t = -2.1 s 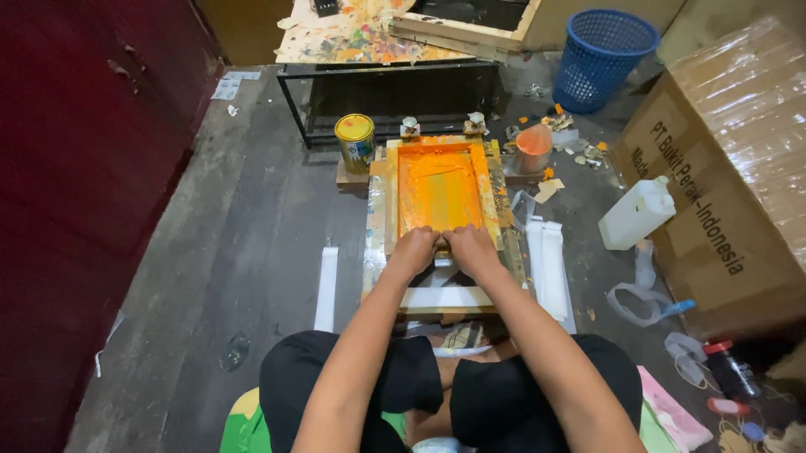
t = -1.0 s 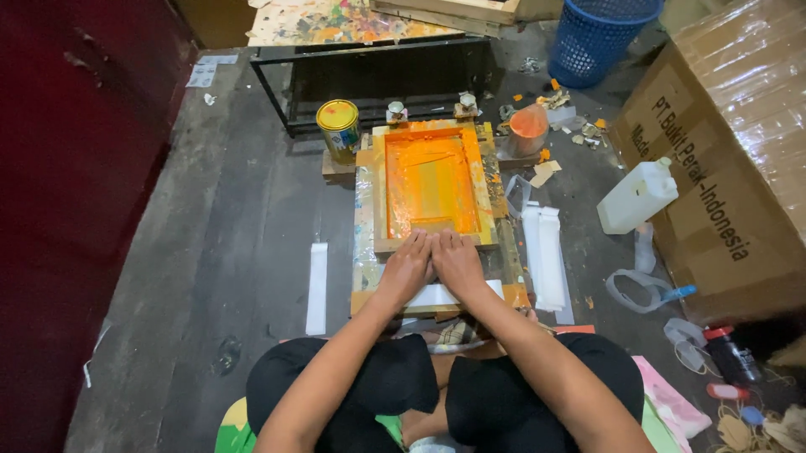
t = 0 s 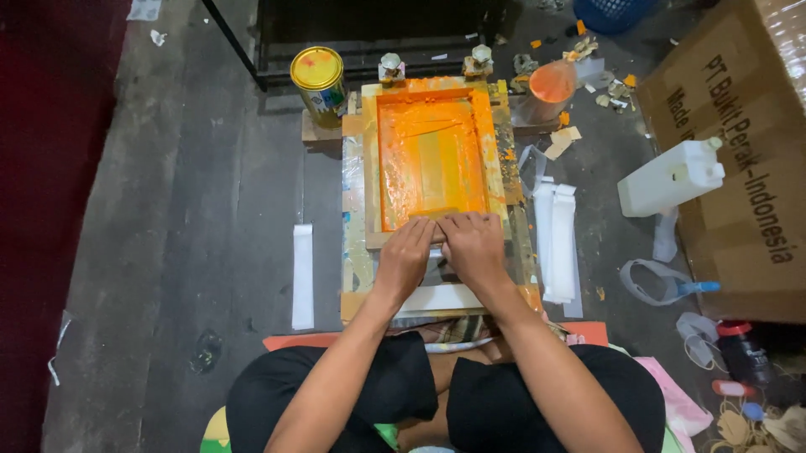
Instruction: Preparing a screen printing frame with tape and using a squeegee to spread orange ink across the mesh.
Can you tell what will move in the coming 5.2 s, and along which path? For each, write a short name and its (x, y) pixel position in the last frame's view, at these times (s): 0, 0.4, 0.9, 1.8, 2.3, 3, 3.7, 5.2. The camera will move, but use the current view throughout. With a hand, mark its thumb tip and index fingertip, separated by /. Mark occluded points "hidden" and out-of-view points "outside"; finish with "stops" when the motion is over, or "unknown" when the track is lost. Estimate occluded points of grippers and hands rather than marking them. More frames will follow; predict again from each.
wooden squeegee: (438, 224) (431, 192) (430, 157) (440, 206) (443, 228) (442, 227) (438, 221) (431, 158)
left hand: (426, 235)/(434, 220) (425, 201)/(431, 186) (419, 164)/(425, 149) (426, 218)/(427, 217) (429, 234)/(434, 233) (436, 247)/(439, 237) (429, 246)/(437, 231) (423, 165)/(428, 150)
right hand: (444, 238)/(440, 224) (442, 206)/(435, 190) (434, 163)/(431, 155) (456, 214)/(447, 214) (462, 237)/(452, 233) (453, 241)/(449, 242) (452, 241)/(450, 242) (440, 168)/(432, 159)

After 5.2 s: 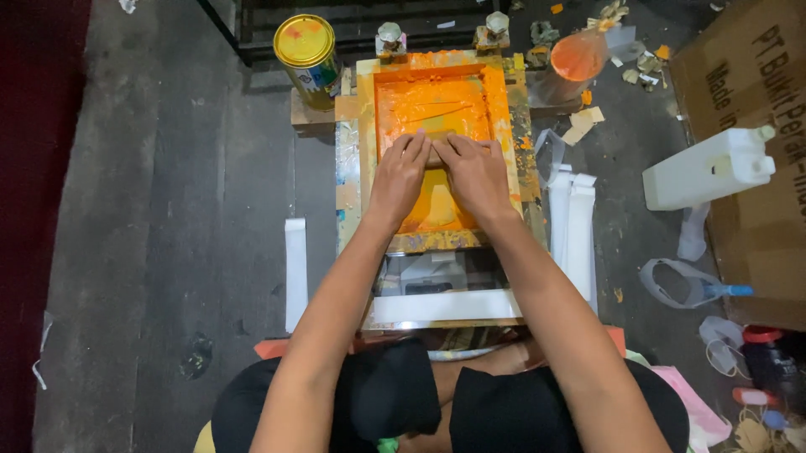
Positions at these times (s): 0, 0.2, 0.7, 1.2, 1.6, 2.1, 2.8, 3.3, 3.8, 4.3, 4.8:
wooden squeegee: (433, 148) (433, 154) (440, 191) (442, 224) (444, 232) (443, 228) (442, 229) (443, 228) (440, 210) (434, 162) (435, 164)
left hand: (424, 157)/(430, 139) (422, 159)/(430, 143) (426, 195)/(427, 193) (427, 227)/(426, 225) (431, 243)/(432, 235) (434, 266)/(438, 232) (433, 260)/(441, 233) (433, 255)/(441, 229) (429, 217)/(435, 201) (423, 163)/(428, 151) (424, 166)/(428, 160)
right hand: (444, 160)/(435, 149) (446, 162)/(436, 151) (458, 201)/(451, 201) (464, 237)/(459, 239) (466, 248)/(460, 247) (470, 244)/(459, 245) (459, 244)/(456, 244) (456, 259)/(456, 239) (454, 231)/(453, 207) (451, 179)/(440, 156) (454, 176)/(442, 157)

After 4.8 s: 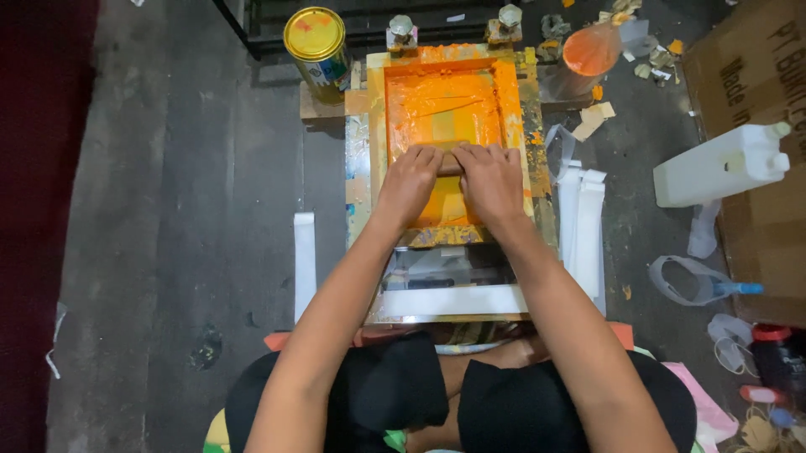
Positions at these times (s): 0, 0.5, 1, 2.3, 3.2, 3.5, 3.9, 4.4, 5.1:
wooden squeegee: (447, 160) (454, 197) (455, 224) (451, 225) (449, 212) (445, 173) (446, 149) (446, 156) (457, 208)
left hand: (436, 161)/(440, 156) (433, 205)/(438, 203) (437, 233)/(439, 228) (447, 250)/(451, 232) (436, 227)/(443, 205) (430, 183)/(438, 162) (431, 156)/(437, 136) (429, 162)/(438, 147) (435, 215)/(440, 211)
right hand: (466, 172)/(454, 153) (474, 211)/(469, 210) (479, 237)/(472, 240) (460, 239)/(460, 228) (456, 233)/(460, 207) (455, 190)/(453, 167) (463, 165)/(455, 142) (467, 171)/(454, 146) (481, 221)/(466, 204)

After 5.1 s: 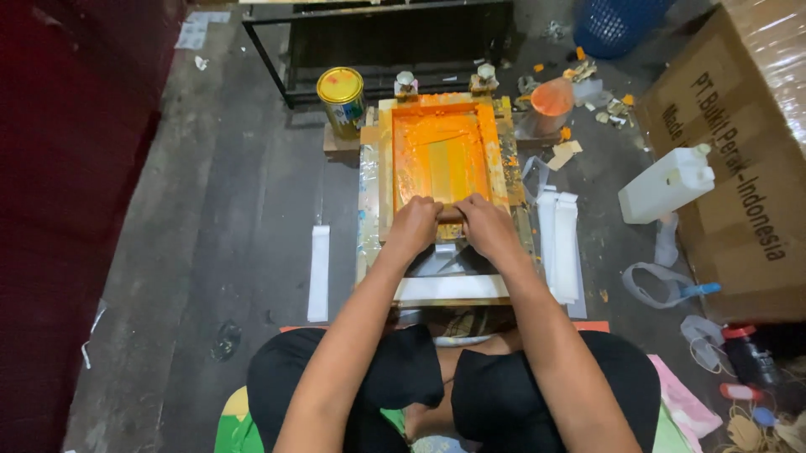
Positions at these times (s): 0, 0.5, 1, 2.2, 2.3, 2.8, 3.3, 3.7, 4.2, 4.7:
wooden squeegee: (450, 213) (450, 225) (449, 226) (448, 227) (449, 226) (446, 200) (443, 162) (442, 171) (446, 205) (451, 228)
left hand: (431, 221)/(435, 217) (431, 236)/(435, 232) (439, 246)/(443, 222) (432, 248)/(442, 223) (432, 245)/(442, 223) (428, 208)/(437, 192) (426, 168)/(432, 154) (426, 178)/(433, 166) (427, 212)/(429, 213) (433, 233)/(430, 227)
right hand: (469, 221)/(456, 208) (469, 237)/(457, 223) (462, 247)/(457, 231) (465, 250)/(454, 229) (465, 249)/(456, 228) (460, 215)/(452, 194) (463, 177)/(452, 153) (463, 183)/(452, 162) (464, 212)/(453, 198) (472, 233)/(460, 221)

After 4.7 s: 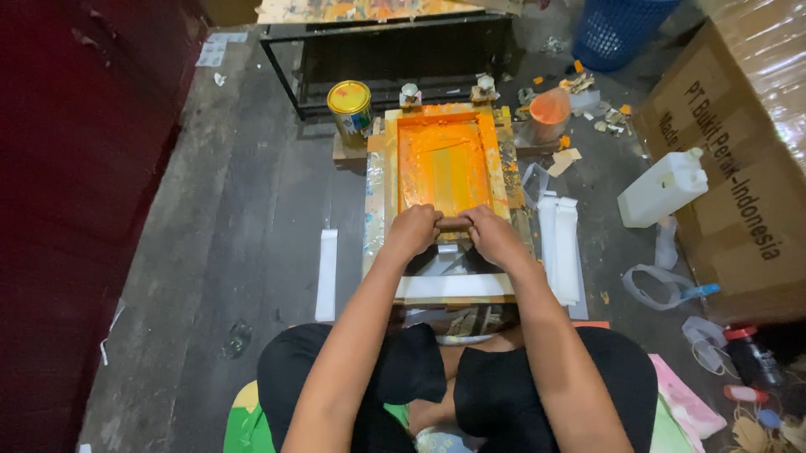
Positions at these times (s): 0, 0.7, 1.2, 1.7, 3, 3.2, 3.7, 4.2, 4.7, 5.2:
wooden squeegee: (452, 224) (451, 229) (446, 226) (445, 227) (440, 194) (437, 173) (440, 167) (443, 204) (444, 229) (442, 240)
left hand: (435, 230)/(432, 224) (438, 248)/(444, 229) (426, 255)/(432, 227) (403, 245)/(404, 232) (432, 206)/(436, 189) (426, 184)/(433, 170) (430, 178)/(435, 162) (429, 220)/(434, 206) (430, 240)/(431, 235) (434, 246)/(438, 243)
right hand: (472, 228)/(461, 217) (471, 249)/(465, 230) (467, 247)/(459, 230) (463, 250)/(459, 231) (456, 217)/(454, 198) (459, 195)/(448, 175) (458, 190)/(450, 166) (461, 213)/(452, 205) (461, 237)/(456, 230) (459, 259)/(452, 245)

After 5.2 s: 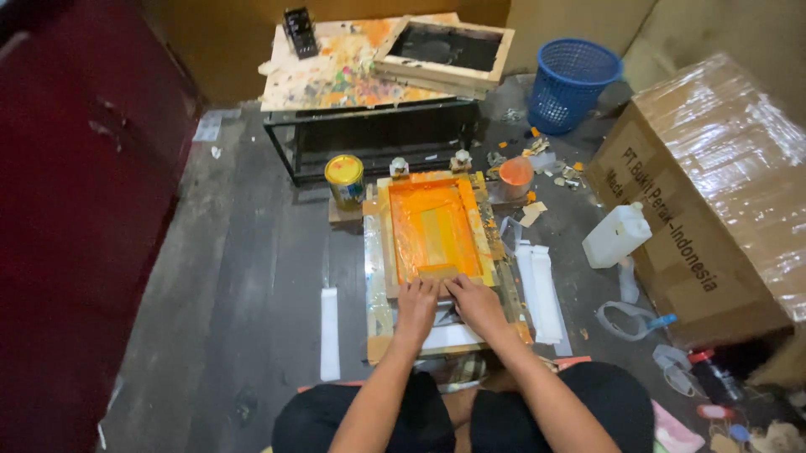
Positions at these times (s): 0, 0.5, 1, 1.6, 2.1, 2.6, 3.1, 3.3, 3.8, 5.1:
wooden squeegee: (440, 283) (444, 288) (436, 286) (440, 279) (440, 281) (437, 280) (430, 235) (429, 229) (429, 238) (438, 277)
left hand: (433, 289)/(437, 286) (437, 291)/(438, 293) (430, 296)/(437, 284) (433, 299)/(434, 281) (431, 298)/(434, 280) (428, 284)/(435, 275) (421, 246)/(427, 233) (420, 238)/(426, 226) (422, 244)/(427, 238) (433, 288)/(436, 278)
right hand: (457, 300)/(448, 287) (465, 306)/(458, 296) (454, 287)/(452, 291) (453, 292)/(453, 292) (457, 301)/(448, 285) (449, 292)/(446, 282) (442, 249)/(431, 233) (441, 240)/(432, 227) (441, 254)/(431, 237) (449, 300)/(442, 284)

